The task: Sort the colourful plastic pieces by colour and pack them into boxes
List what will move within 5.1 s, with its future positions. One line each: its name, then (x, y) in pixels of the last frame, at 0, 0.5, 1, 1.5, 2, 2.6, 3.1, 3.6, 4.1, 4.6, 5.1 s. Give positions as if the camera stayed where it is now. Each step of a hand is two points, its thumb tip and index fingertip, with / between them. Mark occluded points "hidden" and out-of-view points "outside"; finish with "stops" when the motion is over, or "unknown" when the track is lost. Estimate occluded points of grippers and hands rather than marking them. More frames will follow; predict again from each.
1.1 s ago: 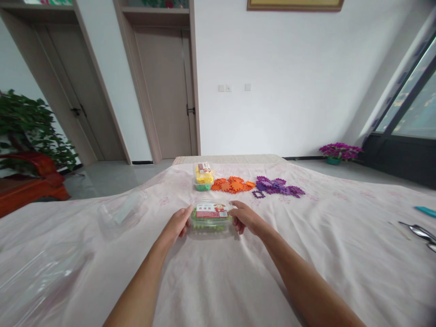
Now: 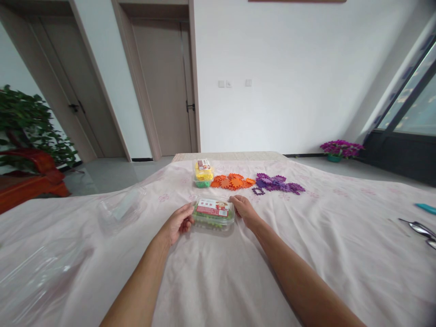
clear box of green pieces: (213, 219) (214, 219) (193, 210) (179, 200) (177, 194) stops
clear lid with red and white label: (213, 208) (214, 208) (192, 202) (178, 192) (176, 187) stops
clear plastic box: (121, 213) (121, 213) (121, 213) (121, 213) (121, 213) (117, 217) (155, 221) (212, 224) (213, 215) (205, 212) (202, 213)
clear lid with red and white label: (123, 205) (123, 205) (123, 205) (123, 205) (123, 205) (118, 209) (158, 212) (214, 214) (215, 205) (253, 169) (242, 173)
left hand: (194, 208)/(196, 205) (195, 209)/(195, 205) (201, 210)/(197, 198) (188, 208)/(195, 199) (153, 208)/(156, 199) (138, 224)/(141, 217) (167, 240)/(176, 225) (205, 244)/(219, 236) (198, 236)/(212, 230) stops
right hand: (230, 199)/(231, 204) (230, 199)/(231, 203) (221, 205)/(216, 207) (220, 215)/(216, 213) (222, 216)/(216, 213) (224, 216)/(217, 212) (224, 215)/(218, 212) (235, 212)/(236, 194) (230, 208)/(224, 205) (263, 178)/(259, 177) (254, 177)/(247, 173)

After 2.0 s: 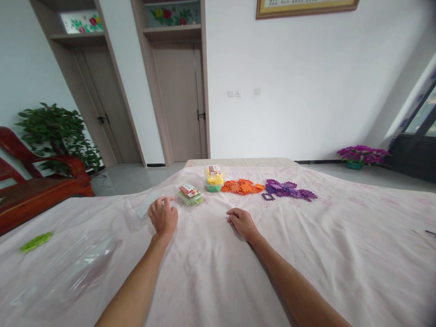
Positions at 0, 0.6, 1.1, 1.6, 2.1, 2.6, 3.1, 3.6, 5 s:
clear plastic box: (143, 211) (141, 214) (175, 218) (224, 223) (225, 216) (217, 213) (214, 214) (213, 215) (210, 216)
clear lid with red and white label: (144, 204) (142, 208) (177, 211) (226, 214) (227, 206) (262, 175) (250, 178) (246, 187) (235, 185)
pile of orange plastic pieces: (242, 187) (242, 187) (242, 187) (242, 187) (242, 187) (242, 187) (242, 187) (241, 196) (241, 206)
left hand: (171, 208)/(174, 200) (158, 221)/(160, 216) (184, 235)/(191, 223) (217, 241)/(230, 235) (210, 235)/(223, 230) (211, 234)/(223, 230) (210, 233)/(221, 228) (209, 233)/(219, 229) (203, 231)/(215, 229)
right hand: (232, 218)/(226, 216) (234, 218)/(228, 215) (235, 218)/(228, 215) (244, 215)/(246, 198) (240, 211)/(234, 207) (272, 184)/(268, 183) (263, 183)/(256, 179) (264, 188)/(254, 188) (251, 186)/(241, 185)

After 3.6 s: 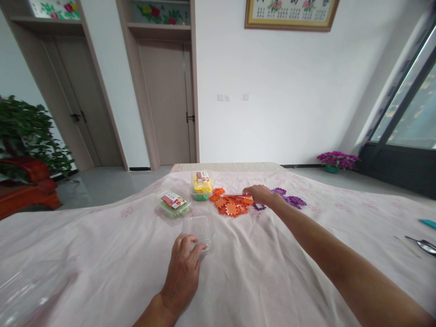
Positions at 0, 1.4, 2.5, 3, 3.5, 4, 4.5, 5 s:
clear plastic box: (199, 233) (195, 234) (195, 241) (196, 243) (190, 242) (187, 232) (193, 239) (202, 247)
clear lid with red and white label: (236, 196) (225, 194) (257, 197) (259, 209) stops
pile of orange plastic pieces: (232, 205) (231, 219) (245, 244) stops
solid orange square piece: hidden (231, 231) (227, 245) (227, 245) (227, 245) (224, 245) (224, 223) (200, 248)
left hand: (193, 256)/(206, 250) (187, 255)/(200, 251) (203, 267)/(215, 261) (181, 232)/(185, 223) (168, 231)/(172, 230) (171, 232)/(163, 221) (171, 241)/(173, 219) (183, 244)/(185, 223)
right hand: (255, 197)/(245, 196) (242, 194)/(231, 193) (268, 205)/(261, 198) (249, 217)/(246, 214) (236, 247)/(233, 235) (229, 251)/(231, 236) (230, 218)/(233, 217) (213, 226)/(210, 226)

